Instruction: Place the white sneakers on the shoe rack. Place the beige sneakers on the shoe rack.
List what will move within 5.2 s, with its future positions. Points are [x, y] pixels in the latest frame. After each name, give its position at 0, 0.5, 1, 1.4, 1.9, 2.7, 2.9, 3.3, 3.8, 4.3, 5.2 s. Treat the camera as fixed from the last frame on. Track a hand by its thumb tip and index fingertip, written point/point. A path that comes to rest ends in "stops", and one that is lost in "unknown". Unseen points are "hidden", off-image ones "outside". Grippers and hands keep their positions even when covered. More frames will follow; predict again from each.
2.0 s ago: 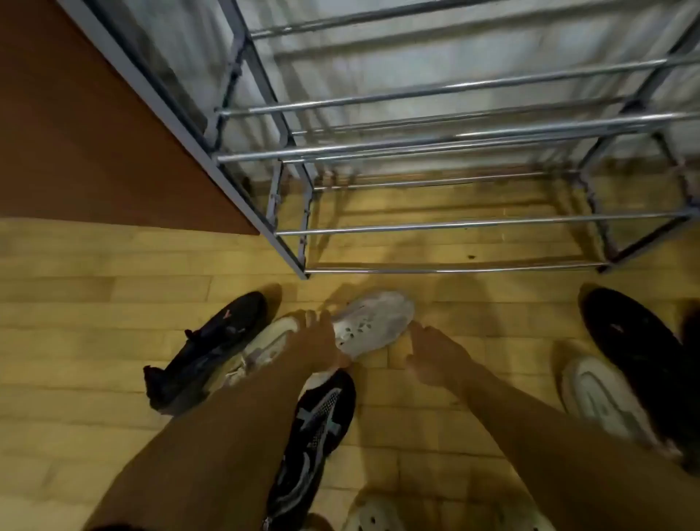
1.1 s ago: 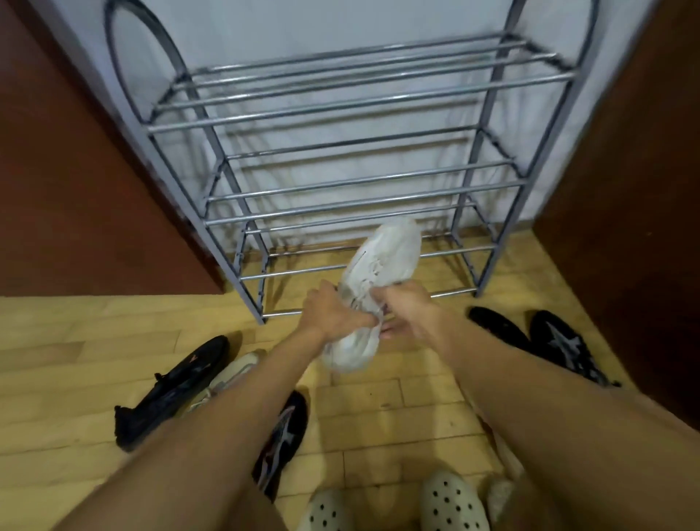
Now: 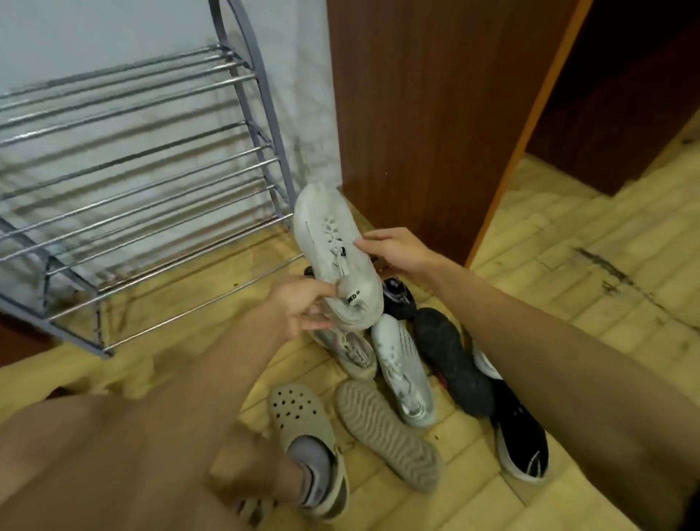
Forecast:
white sneaker: [336, 255] [345, 331] [398, 341] [396, 336] [390, 341] [269, 308] [254, 294] [249, 268] [245, 258] stops
white sneaker: [485, 363] [485, 363] [485, 363] [473, 320] [493, 364] [311, 276] [286, 264] [269, 243] stops
beige sneaker: [350, 348] [350, 348] [350, 348] [350, 348] [350, 348] [350, 348] [350, 348] [350, 348] [350, 348] [350, 348] [335, 338]
left hand: [341, 298]/[338, 288] [347, 372]/[342, 360] [391, 376]/[391, 365] [390, 372]/[389, 359] [393, 375]/[383, 364] [267, 339]/[267, 332] [254, 318]/[251, 312] [248, 283]/[244, 281] [246, 266]/[244, 267] [251, 274]/[252, 278] [307, 359]/[310, 349]
right hand: [354, 242]/[354, 242] [425, 364]/[423, 362] [495, 355]/[521, 360] [484, 348]/[506, 360] [502, 389]/[511, 392] [351, 310]/[353, 306] [321, 293]/[322, 291] [290, 268]/[296, 268] [288, 259]/[288, 256] [304, 274]/[307, 267] [353, 367]/[367, 343]

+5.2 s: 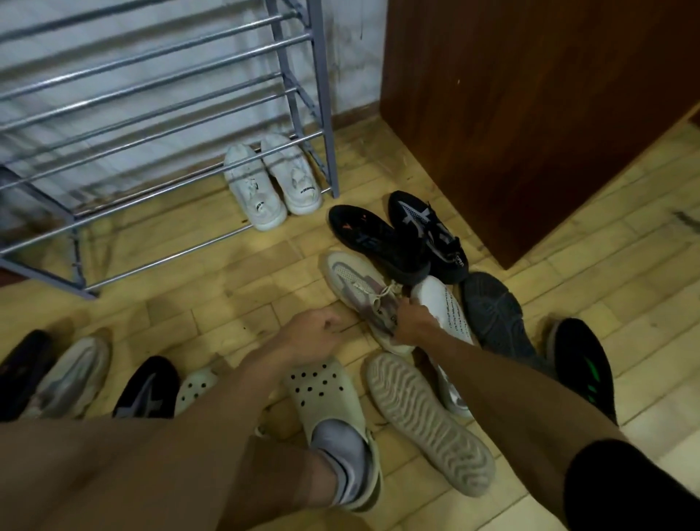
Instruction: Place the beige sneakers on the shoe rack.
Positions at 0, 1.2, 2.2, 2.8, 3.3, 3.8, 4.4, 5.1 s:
beige sneaker: [366, 298] outside outside [65, 348] [79, 367] [118, 315] [172, 240] [164, 213]
beige sneaker: [69, 379] [69, 379] [69, 379] [56, 414] [50, 421] [20, 358] [109, 263] [120, 231]
left hand: [341, 332]/[343, 316] outside outside [2, 461]/outside [7, 470]/[0, 483] outside [103, 288]/[104, 297] [115, 260]/[118, 263]
right hand: [389, 336]/[405, 307] outside outside [86, 385]/[104, 367] [95, 396]/[114, 381] [134, 334]/[154, 310] [184, 264]/[194, 254] [167, 234]/[177, 232]

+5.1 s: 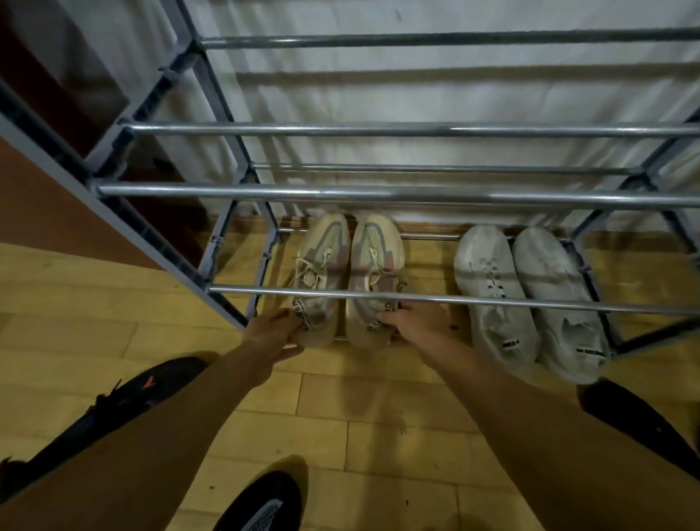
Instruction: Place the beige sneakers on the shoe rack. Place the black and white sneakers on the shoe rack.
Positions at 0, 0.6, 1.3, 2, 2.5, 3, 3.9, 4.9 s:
black and white sneaker: [262, 505] [262, 505] [262, 505] [259, 516] outside [187, 404] outside outside
left hand: [301, 316]/[298, 313] [294, 324]/[276, 316] outside outside outside outside unknown
right hand: [372, 315]/[380, 312] [380, 334]/[382, 331] outside outside outside outside unknown

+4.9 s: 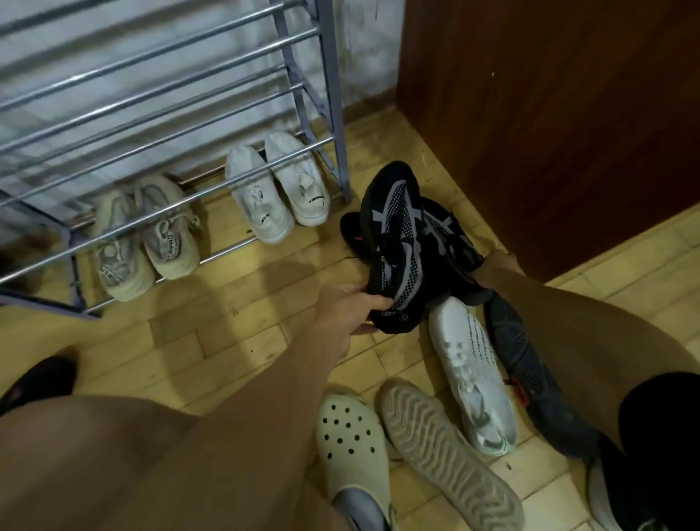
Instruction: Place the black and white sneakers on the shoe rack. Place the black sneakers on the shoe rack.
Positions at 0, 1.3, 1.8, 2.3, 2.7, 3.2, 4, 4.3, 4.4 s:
black and white sneaker: [395, 245] [258, 212] [207, 166] [228, 132] [217, 120] stops
black and white sneaker: [448, 247] [350, 198] [275, 129] [272, 109] stops
black sneaker with orange marks: [353, 233] [353, 233] [353, 233] [353, 233] [353, 233] [353, 233] [353, 233] [394, 261] [388, 263]
left hand: [394, 306]/[388, 293] [261, 273]/[247, 266] [206, 205]/[197, 199] [212, 147]/[216, 148] [219, 155]/[182, 171] [416, 315]/[409, 325] [362, 320]/[351, 327] [344, 322]/[340, 324] [342, 320]/[337, 324]
right hand: [478, 271]/[498, 261] [390, 236]/[393, 227] [297, 162]/[302, 153] [294, 123]/[299, 131] [321, 165]/[322, 173] [457, 290]/[453, 284] [414, 268]/[437, 237] [412, 280]/[426, 278] [407, 284]/[420, 279]

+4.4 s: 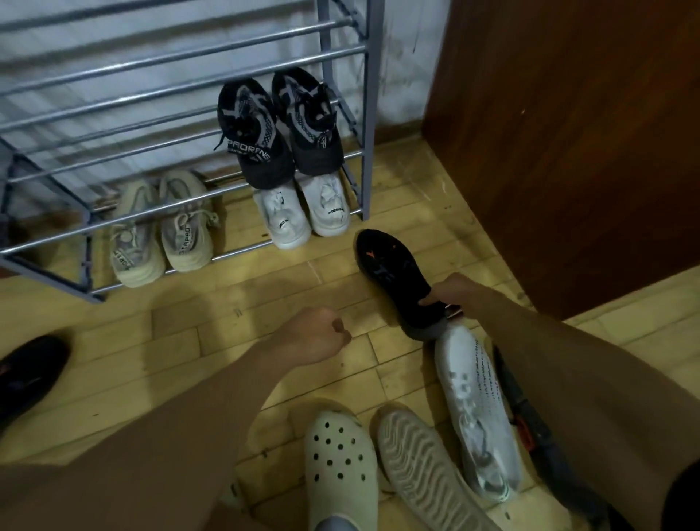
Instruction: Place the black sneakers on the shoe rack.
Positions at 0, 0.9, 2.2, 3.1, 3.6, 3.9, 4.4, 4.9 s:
black sneaker with orange marks: [399, 282] outside outside [41, 367] [6, 347] [69, 285] [118, 178] [136, 167]
black sneaker with orange marks: [31, 373] hidden outside outside outside outside [39, 207] [70, 180]
left hand: [348, 331]/[343, 335] outside outside outside outside outside [19, 242]/[8, 243] [46, 206]/[38, 200]
right hand: [417, 305]/[430, 302] outside outside [61, 400]/[81, 388] [20, 387]/[50, 348] [89, 327]/[114, 304] [129, 211]/[126, 205] [142, 193]/[147, 190]

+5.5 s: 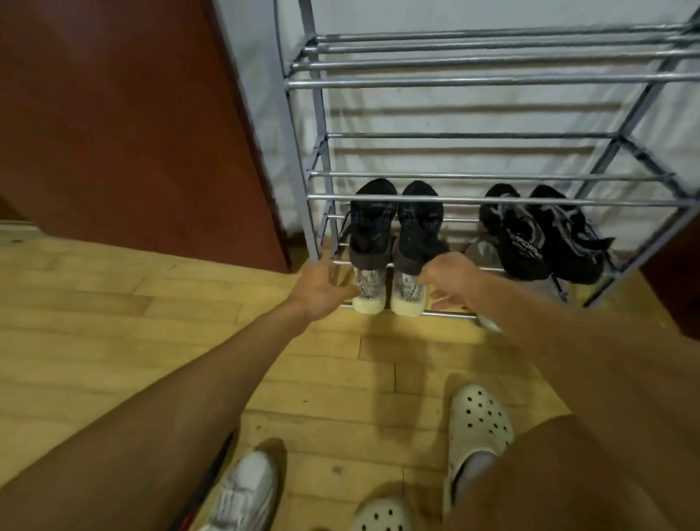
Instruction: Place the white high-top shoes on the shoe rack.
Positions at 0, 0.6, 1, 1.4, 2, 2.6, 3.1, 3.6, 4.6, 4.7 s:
white knit high-top shoe: [243, 494] [243, 494] [243, 494] outside outside [308, 212] outside outside outside outside
left hand: [363, 285]/[346, 259] outside outside outside outside [240, 388]/[243, 343] outside outside outside outside
right hand: [413, 281]/[416, 281] [258, 490]/[270, 466] outside/[292, 522] outside/[281, 524] outside [282, 375]/[303, 308] outside outside outside outside

